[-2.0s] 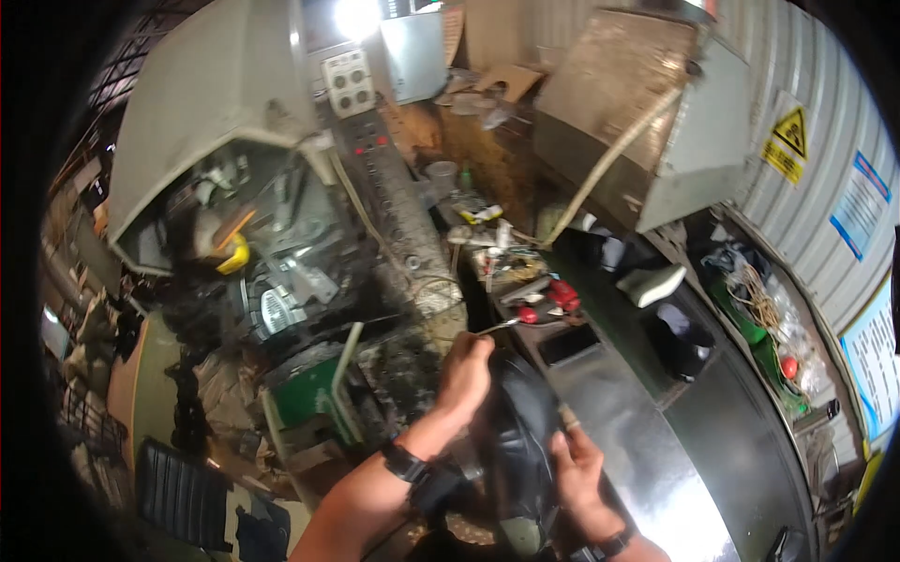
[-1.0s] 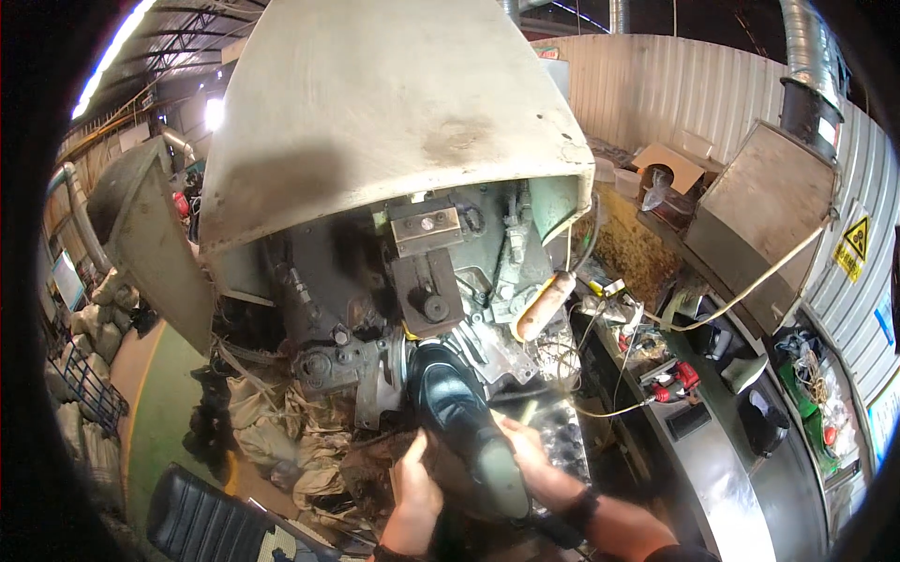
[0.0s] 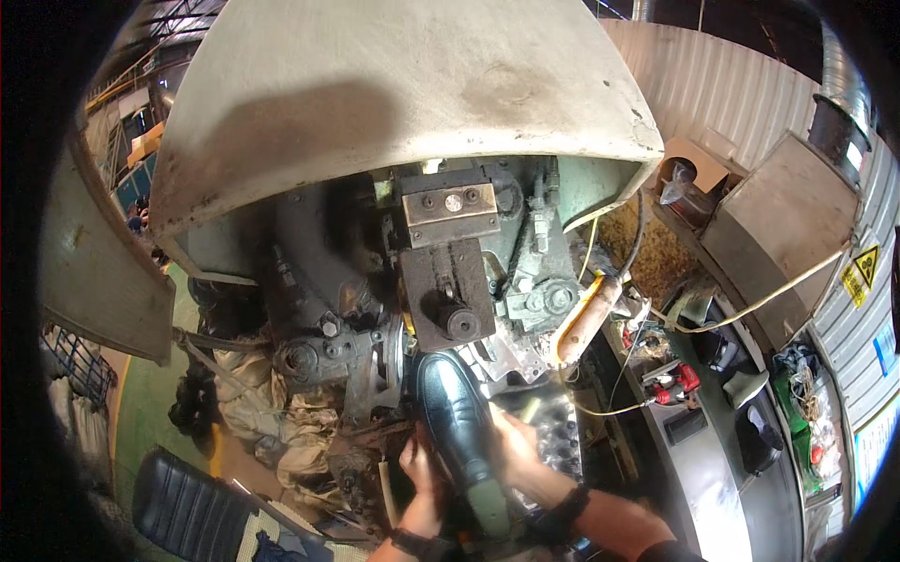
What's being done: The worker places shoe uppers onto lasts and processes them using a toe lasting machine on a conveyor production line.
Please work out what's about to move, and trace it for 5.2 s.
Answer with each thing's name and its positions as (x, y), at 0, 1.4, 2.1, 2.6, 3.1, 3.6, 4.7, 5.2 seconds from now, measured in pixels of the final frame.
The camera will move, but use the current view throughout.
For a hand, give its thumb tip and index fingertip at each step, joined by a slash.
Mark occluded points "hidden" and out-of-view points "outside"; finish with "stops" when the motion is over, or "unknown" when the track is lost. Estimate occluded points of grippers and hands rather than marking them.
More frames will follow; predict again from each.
black leather shoe on a green last: (460, 433) (439, 421) hidden hidden hidden hidden hidden hidden
black leather shoe upper: (759, 438) (759, 438) (759, 438) (759, 438) (756, 460) (763, 515) outside (781, 560)
pale green shoe last with white insole: (745, 388) (745, 388) (745, 388) (745, 388) (745, 388) (745, 388) (762, 441) (743, 536)
left hand: (415, 427)/(430, 427) (302, 522)/(310, 515) (434, 469)/(461, 488) (687, 500)/(689, 478) (584, 541)/(585, 519) (688, 471)/(697, 463) (740, 447)/(762, 429) outside
right hand: (493, 408)/(481, 407) (568, 472)/(585, 458) (648, 532)/(659, 516) (715, 547)/(723, 539) (750, 490)/(752, 500) (758, 540)/(756, 540) outside outside

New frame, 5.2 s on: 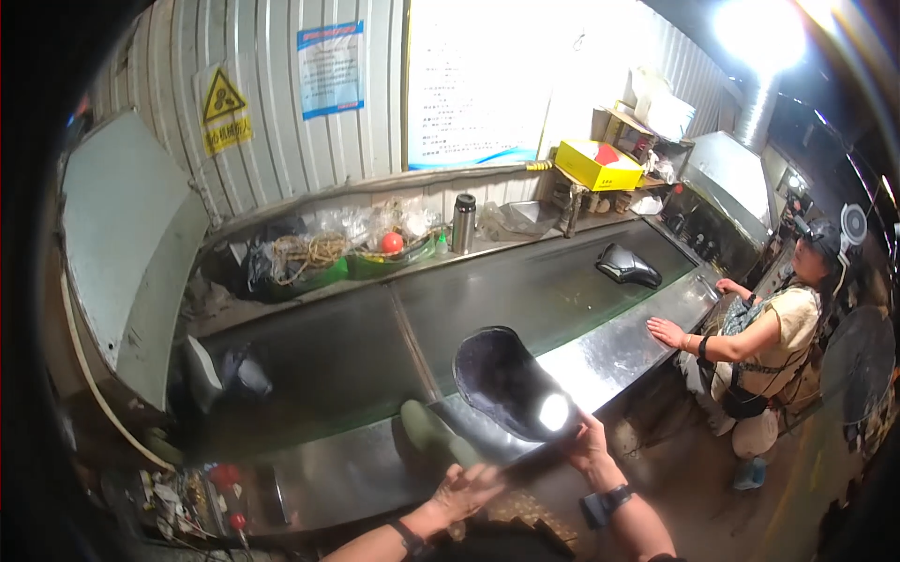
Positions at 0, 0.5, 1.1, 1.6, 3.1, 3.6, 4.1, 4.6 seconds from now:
black leather shoe upper: (509, 382) (450, 447) (440, 453) (446, 454) hidden hidden hidden hidden
pale green shoe last with white insole: (436, 438) (455, 461) (478, 488) (489, 483) hidden hidden hidden hidden
left hand: (480, 494)/(497, 482) (417, 414)/(420, 417) (395, 415)/(393, 419) (415, 419)/(395, 421) unknown
right hand: (578, 406)/(563, 407) (507, 524)/(503, 504) (492, 513)/(487, 463) (491, 511)/(488, 469) unknown

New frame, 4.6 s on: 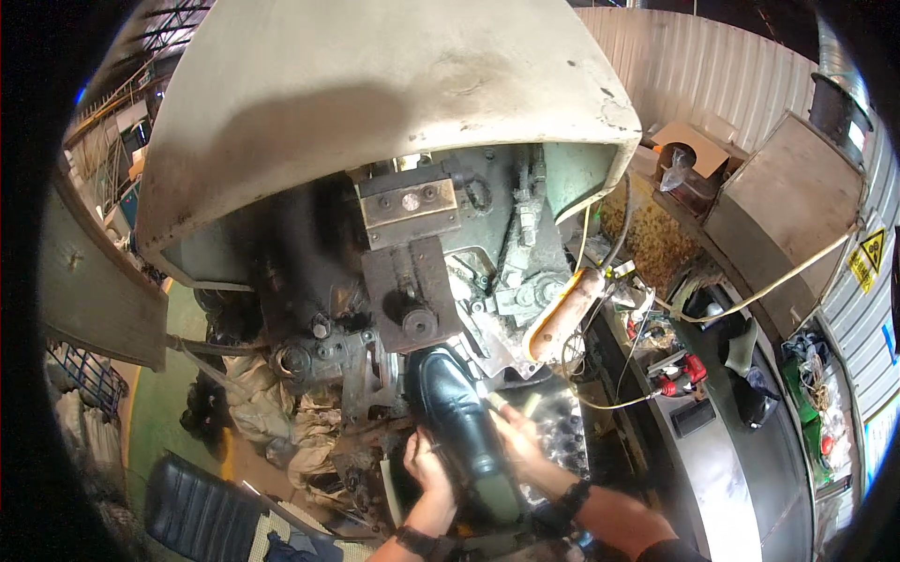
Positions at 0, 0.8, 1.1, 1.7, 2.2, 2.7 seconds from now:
left hand: (418, 426)/(430, 424) (485, 493)/(490, 483) (451, 528)/(444, 492) (280, 502)/(304, 473) (675, 478)/(675, 483) (676, 509)/(676, 497)
right hand: (491, 413)/(489, 394) (563, 418)/(557, 406) (558, 420)/(553, 405) outside (746, 552)/(764, 525) outside

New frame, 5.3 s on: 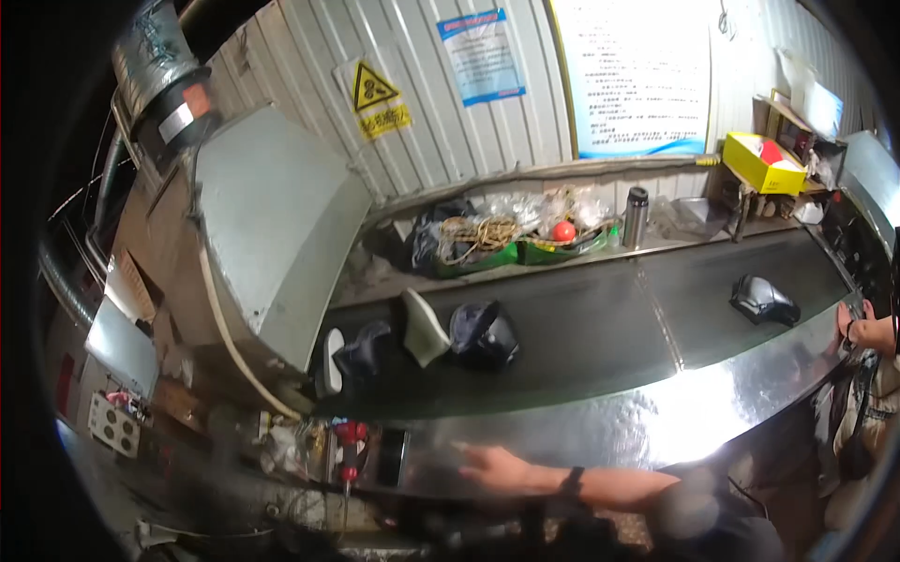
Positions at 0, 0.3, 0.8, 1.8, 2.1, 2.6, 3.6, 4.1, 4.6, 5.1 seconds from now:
black leather shoe upper: hidden (447, 521) (627, 400) (747, 301) stops
pale green shoe last with white insole: hidden (452, 528) (621, 406) (743, 299) stops
black leather shoe upper: (484, 334) (484, 334) (484, 334) (484, 334) (498, 324) (599, 416) (618, 433) (646, 419) (575, 457) (560, 455)
pale green shoe last with white insole: (425, 327) (425, 327) (425, 327) (425, 327) (425, 327) (425, 327) (542, 415) (557, 444) (579, 472) (598, 497)
left hand: outside (446, 466)/(437, 456) (463, 486)/(473, 482) (483, 424)/(477, 405) (510, 352)/(498, 335) (479, 323)/(440, 302) (548, 463)/(564, 431) (603, 515)/(618, 502) (548, 413)/(549, 418) (527, 412)/(526, 417)
right hand: (468, 470)/(460, 442) (499, 436)/(473, 436) (657, 364)/(660, 337) (633, 477)/(634, 442) (641, 447)/(649, 419) (628, 453)/(649, 443) (662, 451)/(667, 434) (700, 445)/(689, 437) (602, 534)/(609, 515) (593, 520)/(613, 474)

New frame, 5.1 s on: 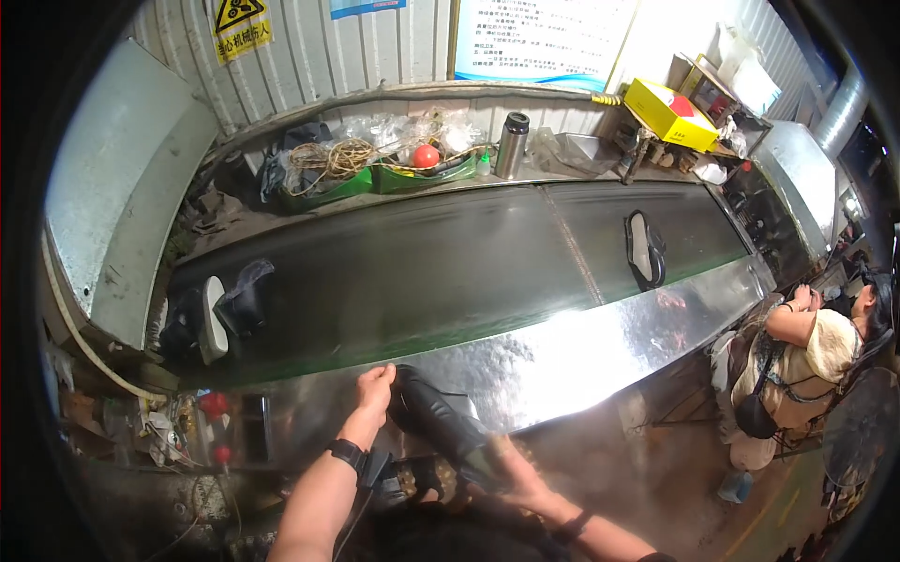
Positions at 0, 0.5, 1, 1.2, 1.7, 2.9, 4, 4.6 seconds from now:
black leather shoe upper: (433, 414) (438, 415) (428, 455) (383, 498) outside hidden outside outside
pale green shoe last with white insole: (481, 465) (485, 468) (478, 519) (452, 558) outside outside outside outside
left hand: (391, 366)/(393, 371) (416, 373)/(392, 373) (403, 401)/(389, 404) (329, 438)/(328, 445) outside unknown
right hand: (481, 487)/(494, 437) (484, 492)/(484, 445) (461, 448)/(468, 414) (417, 483)/(407, 443) outside outside outside outside

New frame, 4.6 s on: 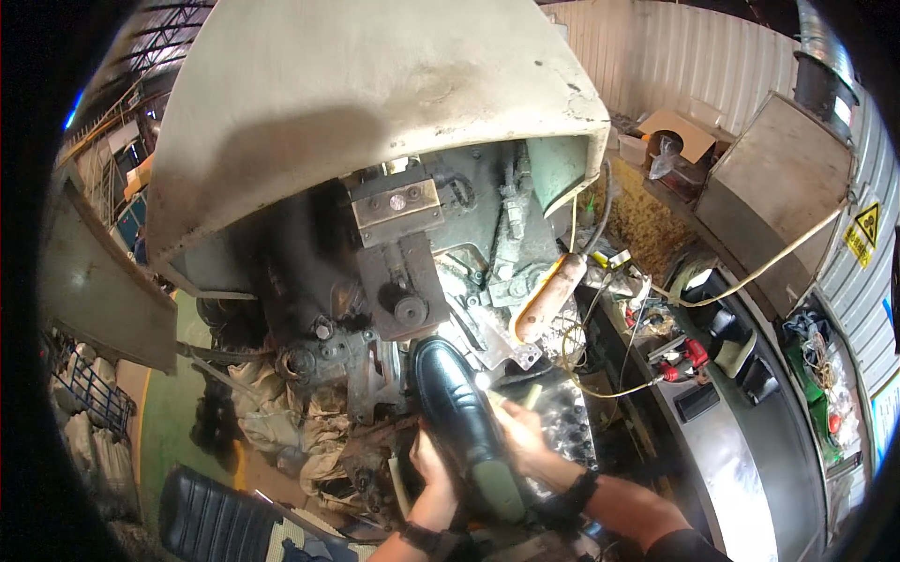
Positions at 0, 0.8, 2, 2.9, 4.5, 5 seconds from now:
left hand: (418, 420)/(440, 415) (452, 471)/(471, 461) (700, 524)/(704, 513) (713, 532)/(719, 531) (576, 421)/(557, 415) (725, 129)/(719, 143)
right hand: (489, 404)/(486, 396) (681, 526)/(691, 507) outside outside (736, 532)/(751, 521) (756, 490)/(744, 477)

